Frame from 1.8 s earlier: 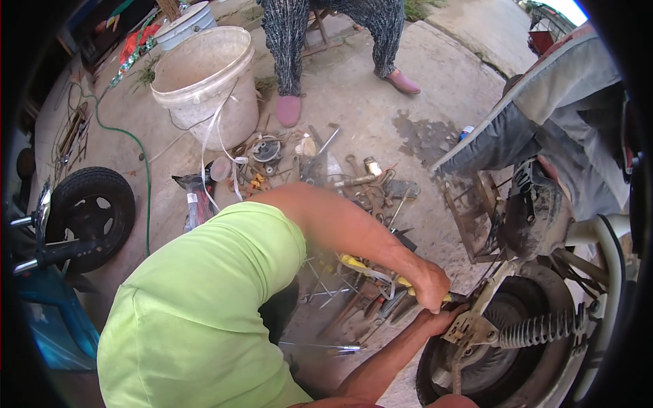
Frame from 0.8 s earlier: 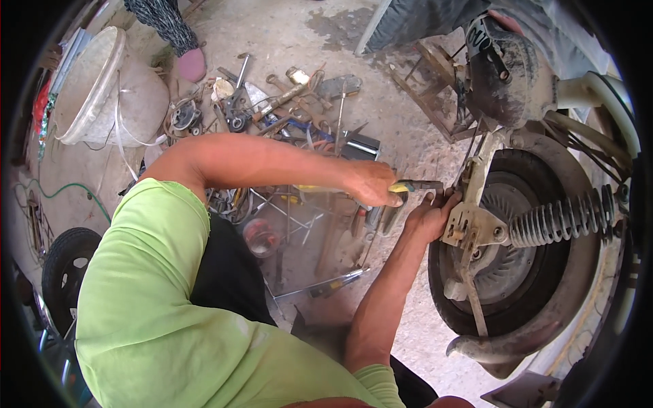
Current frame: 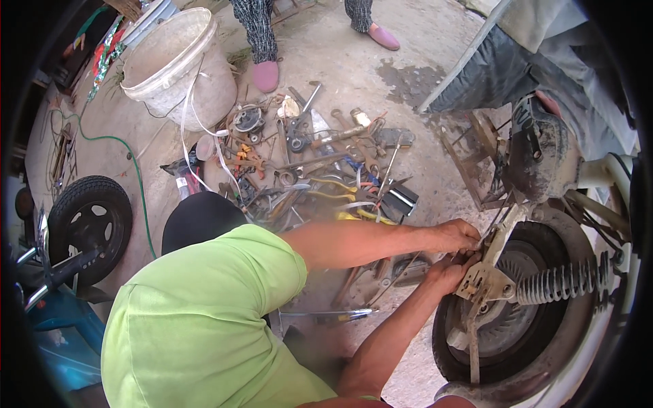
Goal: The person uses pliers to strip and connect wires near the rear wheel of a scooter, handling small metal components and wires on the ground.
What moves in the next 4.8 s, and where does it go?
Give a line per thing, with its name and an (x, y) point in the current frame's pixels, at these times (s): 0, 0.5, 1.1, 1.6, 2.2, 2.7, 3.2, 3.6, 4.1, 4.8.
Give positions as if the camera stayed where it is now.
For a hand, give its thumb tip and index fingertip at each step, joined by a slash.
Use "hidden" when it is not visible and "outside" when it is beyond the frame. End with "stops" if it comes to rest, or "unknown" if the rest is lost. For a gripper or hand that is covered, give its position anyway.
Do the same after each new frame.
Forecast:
yellow and green handled combination pliers: (377, 218) (377, 218) (393, 223) (423, 220) (439, 218) (429, 206) (470, 205) stops
left hand: (476, 248)/(474, 253) (473, 246)/(471, 249) (374, 244)/(377, 231) (401, 230)/(395, 224) (410, 228)/(419, 224) (402, 201)/(419, 203) (446, 179)/(460, 193) (454, 185)/(464, 199) (452, 198)/(455, 193) (446, 208)/(448, 195)
right hand: (477, 254)/(477, 248) (477, 253)/(475, 249) (477, 263)/(474, 260) (456, 268)/(457, 264) (449, 229)/(449, 225) (443, 217)/(441, 211) (471, 215)/(467, 209) (471, 221)/(469, 215) stops

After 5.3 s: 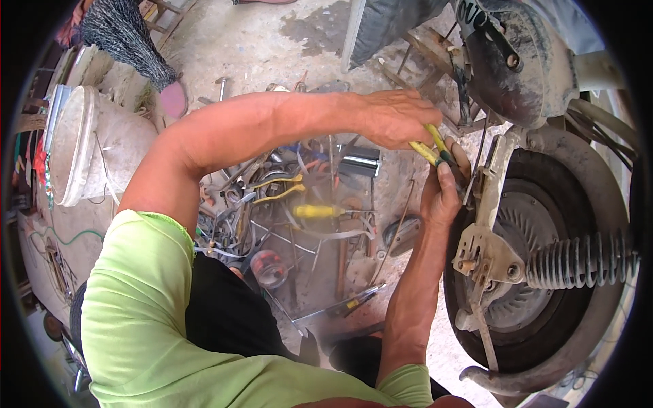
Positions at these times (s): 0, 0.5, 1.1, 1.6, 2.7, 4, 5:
yellow and green handled combination pliers: (439, 152) (433, 160) (442, 158) (437, 161) (435, 163) (443, 157) (432, 168)
left hand: (410, 149)/(423, 146) (406, 156)/(410, 147) (410, 146)/(426, 144) (411, 152)/(412, 141) (401, 160)/(401, 150) (412, 139)/(428, 137) (406, 164)/(408, 155)
right hand: (447, 168)/(454, 146) (441, 178)/(454, 156) (472, 210)/(479, 197) (469, 213)/(477, 198) stops

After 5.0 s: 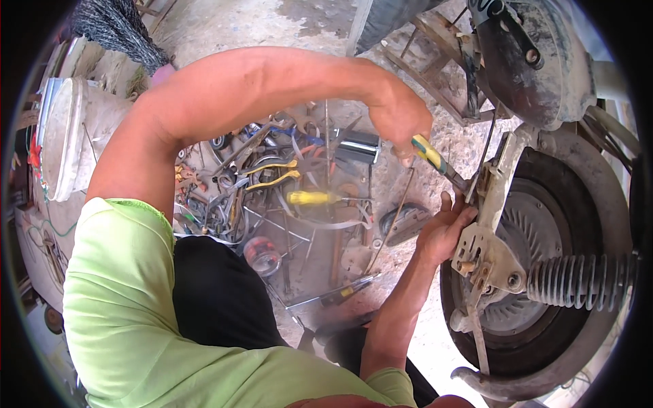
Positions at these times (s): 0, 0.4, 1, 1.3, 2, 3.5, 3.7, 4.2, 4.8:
yellow and green handled combination pliers: (435, 159) (431, 154) (441, 147) (443, 146) (448, 149) (442, 148) (436, 154) (440, 149) (435, 159)
left hand: (407, 153)/(409, 144) (396, 153)/(403, 142) (412, 127)/(438, 132) (416, 123)/(442, 131) (419, 121)/(439, 126) (410, 136)/(423, 131) (410, 145)/(411, 137) (408, 139)/(418, 137) (401, 158)/(400, 150)

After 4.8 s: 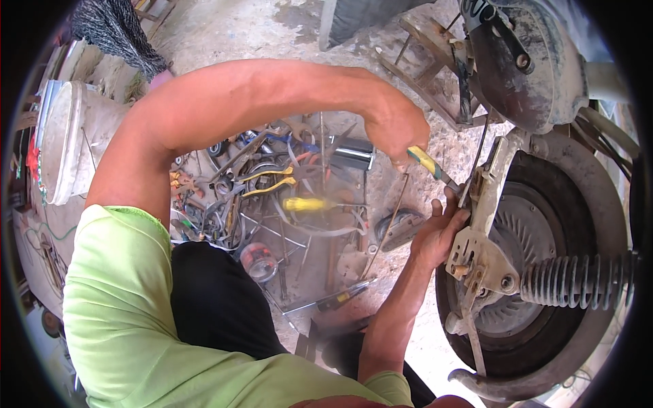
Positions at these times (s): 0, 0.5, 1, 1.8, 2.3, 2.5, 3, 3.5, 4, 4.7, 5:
yellow and green handled combination pliers: (428, 165) (427, 164) (418, 174) (421, 173) (420, 199) (413, 187) (419, 201) (415, 191) (416, 195) (417, 201) (413, 196)
left hand: (394, 164)/(394, 157) (401, 160)/(404, 153) (394, 193)/(397, 180) (404, 186)/(423, 171) (398, 223)/(390, 205) (396, 207)/(396, 191) (412, 228)/(389, 209) (401, 209)/(398, 194) (402, 218)/(400, 199) (404, 227)/(391, 209) (405, 217)/(397, 202)

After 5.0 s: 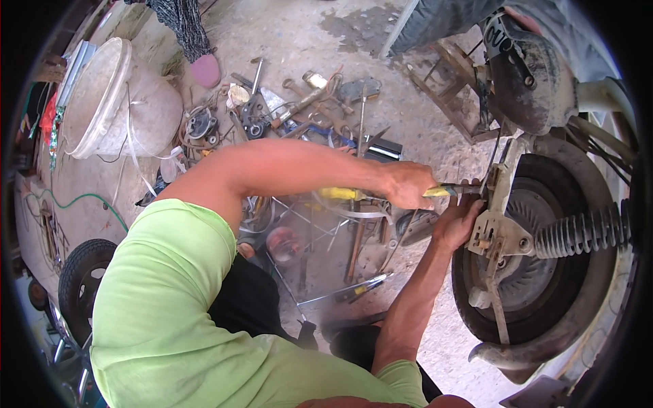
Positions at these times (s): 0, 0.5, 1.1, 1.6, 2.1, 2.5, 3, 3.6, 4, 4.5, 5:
yellow and green handled combination pliers: (439, 190) (443, 195) (444, 192) (440, 189) (446, 193) (440, 187) (440, 190) (446, 195) (445, 196) (392, 196) (383, 201)
left hand: (432, 207)/(424, 195) (429, 218)/(422, 203) (432, 214)/(419, 200) (426, 206)/(424, 192) (438, 215)/(419, 199) (430, 205)/(424, 192) (427, 209)/(424, 193) (440, 219)/(421, 199) (436, 211)/(422, 199) (403, 203)/(389, 190) (480, 194)/(479, 195)

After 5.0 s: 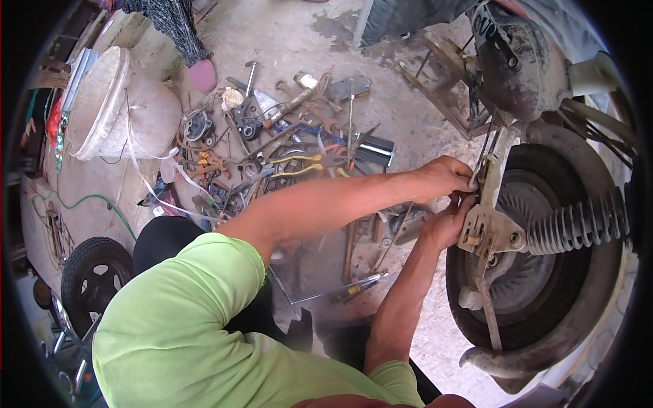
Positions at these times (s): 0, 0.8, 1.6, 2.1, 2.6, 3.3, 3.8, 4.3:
yellow and green handled combination pliers: (373, 199) (359, 208) (396, 195) (412, 186) (432, 185) (433, 186) (442, 190) (434, 188)
left hand: (473, 190)/(473, 191) (453, 186)/(447, 186) (385, 197)/(375, 189) (412, 209)/(413, 205) (421, 207)/(423, 191) (422, 208)/(421, 195) (431, 214)/(415, 198) (424, 208)/(418, 197)

